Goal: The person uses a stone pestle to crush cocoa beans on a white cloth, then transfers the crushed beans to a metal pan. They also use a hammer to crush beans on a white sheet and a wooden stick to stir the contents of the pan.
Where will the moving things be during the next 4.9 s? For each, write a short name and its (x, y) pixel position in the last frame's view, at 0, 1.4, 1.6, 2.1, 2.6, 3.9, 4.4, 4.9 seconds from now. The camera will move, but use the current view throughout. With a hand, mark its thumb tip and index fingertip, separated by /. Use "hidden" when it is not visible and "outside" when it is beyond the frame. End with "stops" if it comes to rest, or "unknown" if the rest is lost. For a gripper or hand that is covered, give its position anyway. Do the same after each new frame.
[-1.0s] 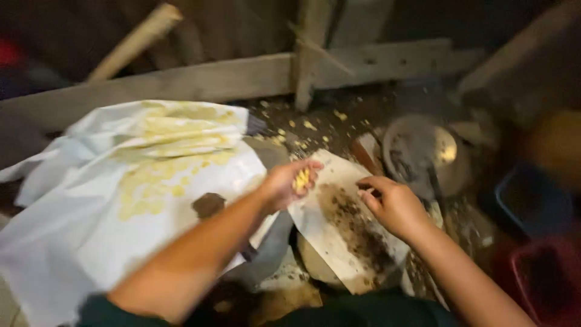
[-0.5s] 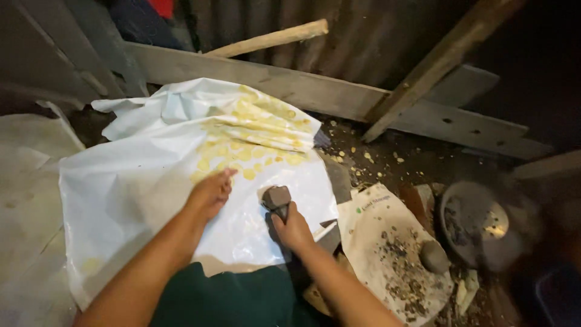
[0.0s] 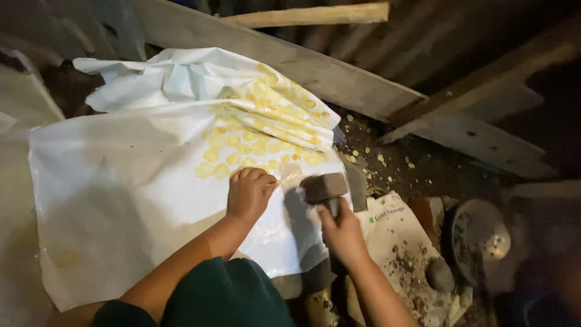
square-headed metal hammer: (325, 189) (275, 188) (272, 177) (268, 162) (256, 181) (231, 189) (227, 186) (219, 175)
left hand: (275, 185)/(274, 181) (239, 192)/(239, 187) (233, 195)/(232, 190) (243, 193)/(241, 191) (222, 195)/(221, 186) (205, 198)/(204, 190) (202, 195)/(200, 192) (196, 194)/(194, 192)
right hand: (317, 207)/(329, 206) (271, 203)/(288, 199) (270, 192)/(286, 193) (275, 184)/(283, 190) (258, 205)/(273, 198) (240, 212)/(256, 204) (235, 204)/(250, 197) (238, 195)/(244, 188)

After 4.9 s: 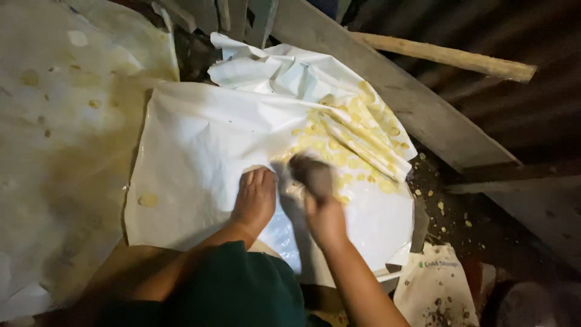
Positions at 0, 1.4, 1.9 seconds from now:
square-headed metal hammer: (312, 175) (338, 218) (338, 213)
left hand: (278, 184)/(277, 181) (309, 206)/(310, 198) (304, 205)/(304, 204)
right hand: (316, 198)/(322, 193) (332, 232)/(345, 230) (335, 231)/(347, 229)

